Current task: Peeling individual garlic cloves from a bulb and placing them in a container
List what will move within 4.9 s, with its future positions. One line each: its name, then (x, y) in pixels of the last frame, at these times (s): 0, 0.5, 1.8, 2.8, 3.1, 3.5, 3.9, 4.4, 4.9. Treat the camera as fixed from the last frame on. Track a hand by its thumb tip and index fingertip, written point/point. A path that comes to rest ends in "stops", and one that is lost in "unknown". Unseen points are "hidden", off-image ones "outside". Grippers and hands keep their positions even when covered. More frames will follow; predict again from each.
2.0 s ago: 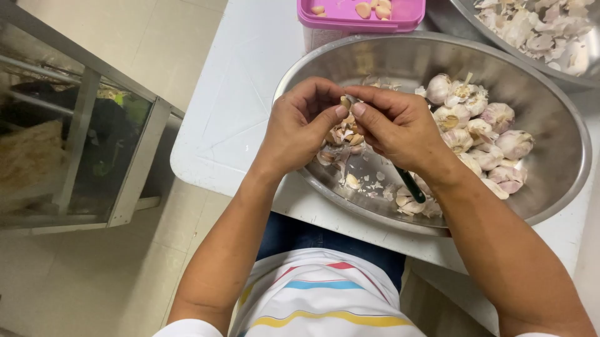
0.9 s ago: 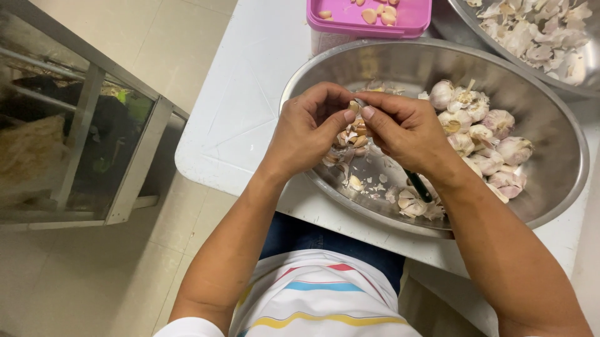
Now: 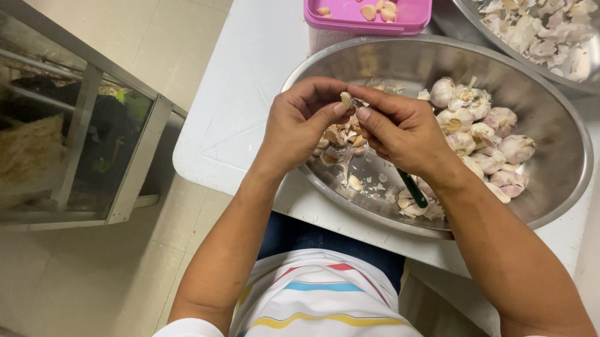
left hand: (344, 104)/(346, 85) (343, 102)/(345, 84) (341, 100)/(337, 92) (344, 103)/(338, 95) (344, 104)/(338, 94) (346, 107)/(342, 93) (345, 108)/(341, 94) (346, 108)/(341, 92) (346, 112)/(339, 98)
right hand: (362, 112)/(351, 89) (357, 113)/(347, 90) (362, 109)/(353, 88) (359, 115)/(350, 92) (360, 115)/(349, 93) (363, 111)/(354, 91) (363, 110)/(353, 90) (376, 99)/(368, 71) (365, 105)/(355, 83)

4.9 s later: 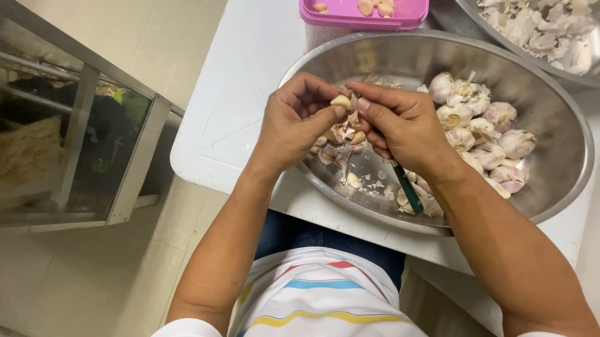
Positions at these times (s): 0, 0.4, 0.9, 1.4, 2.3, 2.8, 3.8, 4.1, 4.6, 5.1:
green-handled paring knife: (403, 182) (407, 183) (417, 179) (418, 188) (405, 184) (406, 185) (430, 184) (450, 182) (483, 179) (445, 182)
left hand: (344, 110)/(337, 96) (340, 105)/(332, 86) (334, 100)/(336, 82) (334, 100)/(333, 83) (335, 98)/(325, 79) (336, 98)/(323, 82) (337, 98)/(329, 80) (348, 21)/(335, 17) (327, 95)/(331, 94) (348, 115)/(350, 105)
right hand: (363, 102)/(353, 80) (358, 112)/(348, 85) (363, 111)/(350, 93) (360, 112)/(348, 84) (356, 114)/(344, 89) (355, 114)/(342, 88) (372, 104)/(361, 83) (364, 118)/(354, 88) (378, 118)/(375, 116) (368, 106)/(358, 94)

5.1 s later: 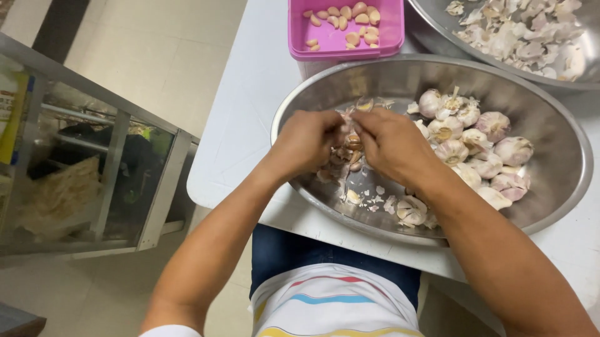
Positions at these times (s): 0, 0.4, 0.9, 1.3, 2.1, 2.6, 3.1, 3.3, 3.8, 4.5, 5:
green-handled paring knife: (437, 193) (403, 198) (399, 197) (393, 202) (408, 189) (391, 197) (395, 192) (395, 193) (385, 198) (403, 183) (394, 188)
left hand: (341, 137)/(343, 127) (333, 122)/(334, 109) (334, 123)/(330, 112) (328, 122)/(330, 120) (327, 110)/(331, 97) (319, 104)/(332, 92) (336, 117)/(331, 104) (335, 117)/(331, 103) (335, 118)/(328, 107) (325, 115)/(328, 99) (337, 124)/(334, 107)
right hand: (356, 128)/(347, 118) (347, 132)/(335, 109) (346, 131)/(335, 113) (345, 134)/(336, 116) (361, 117)/(352, 102) (336, 131)/(328, 113) (347, 125)/(337, 106) (347, 125)/(337, 106) (347, 124)/(339, 105) (368, 106)/(364, 80) (348, 126)/(334, 102)

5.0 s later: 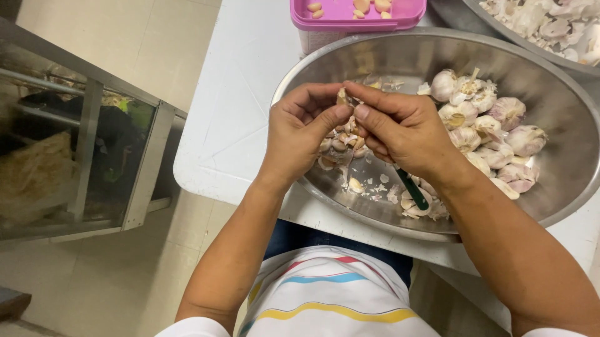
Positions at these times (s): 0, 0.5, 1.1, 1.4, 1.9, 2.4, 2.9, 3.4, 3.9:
green-handled paring knife: (408, 184) (402, 186) (397, 189) (396, 192) (401, 188) (399, 188) (400, 186) (417, 176) (423, 186)
garlic clove: (342, 96) (344, 99) (347, 99) (344, 97) (330, 90) (340, 97) (346, 109) (340, 97) (340, 98)
left hand: (348, 110)/(344, 90) (346, 111)/(346, 91) (346, 111)/(348, 91) (342, 108)/(344, 87) (329, 95)/(327, 81) (339, 100)/(334, 91) (338, 109)/(340, 96) (335, 99)/(342, 85) (331, 95)/(342, 86)
right hand: (359, 113)/(345, 84) (358, 114)/(346, 83) (361, 107)/(349, 85) (366, 101)/(355, 78) (362, 106)/(353, 72) (356, 110)/(345, 88) (366, 106)/(355, 83) (400, 76)/(385, 59) (353, 118)/(344, 87)

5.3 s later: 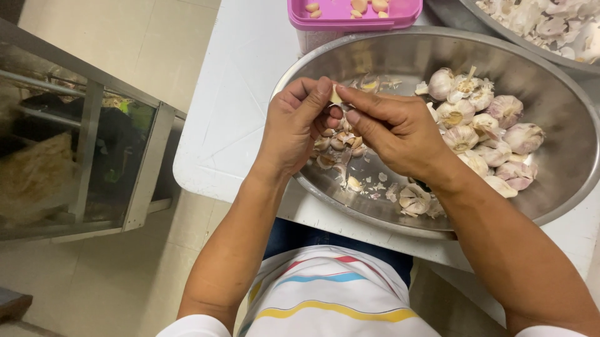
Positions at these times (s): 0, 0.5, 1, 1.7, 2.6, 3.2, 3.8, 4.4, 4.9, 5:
left hand: (328, 85)/(330, 92) (330, 91)/(333, 95) (334, 100)/(335, 91) (332, 98)/(334, 91) (335, 100)/(339, 93) (345, 110)/(341, 88) (350, 109)/(339, 88) (347, 113)/(338, 85) outside outside
right hand: (349, 118)/(341, 89) (357, 108)/(345, 89) (385, 90)/(382, 46) (358, 113)/(345, 92) (365, 102)/(352, 81) (366, 105)/(358, 67) (363, 105)/(348, 84) (378, 89)/(366, 70) (386, 111)/(364, 82) (387, 102)/(369, 78)

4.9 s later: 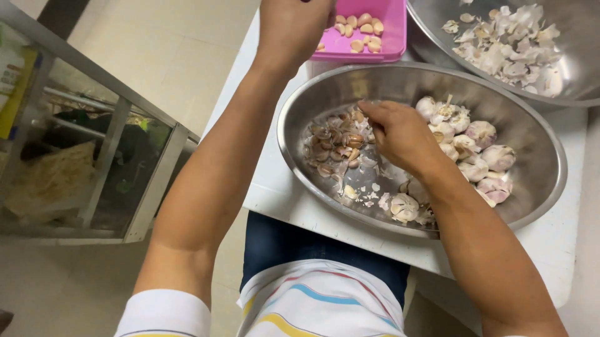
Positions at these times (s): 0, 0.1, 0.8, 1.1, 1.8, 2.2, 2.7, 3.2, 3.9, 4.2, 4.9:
green-handled paring knife: hidden hidden hidden hidden (411, 190) (397, 192) (400, 189) (400, 189) (409, 179) (414, 188) (409, 188)
left hand: outside/(317, 6) (339, 6)/(330, 9) (316, 124)/(318, 133) (315, 126)/(329, 112) (333, 115)/(332, 101) (330, 117)/(329, 108) (332, 118)/(336, 108) (328, 114)/(328, 99) (335, 119)/(340, 114) (338, 123)/(329, 113) (334, 124)/(329, 114)
right hand: (377, 127)/(359, 102) (378, 119)/(363, 99) (377, 119)/(371, 120) (373, 117)/(367, 110) (353, 127)/(342, 111) (351, 127)/(342, 112) (357, 116)/(348, 105) (346, 126)/(336, 109) (370, 108)/(361, 90) (350, 128)/(340, 110) (351, 131)/(339, 116)

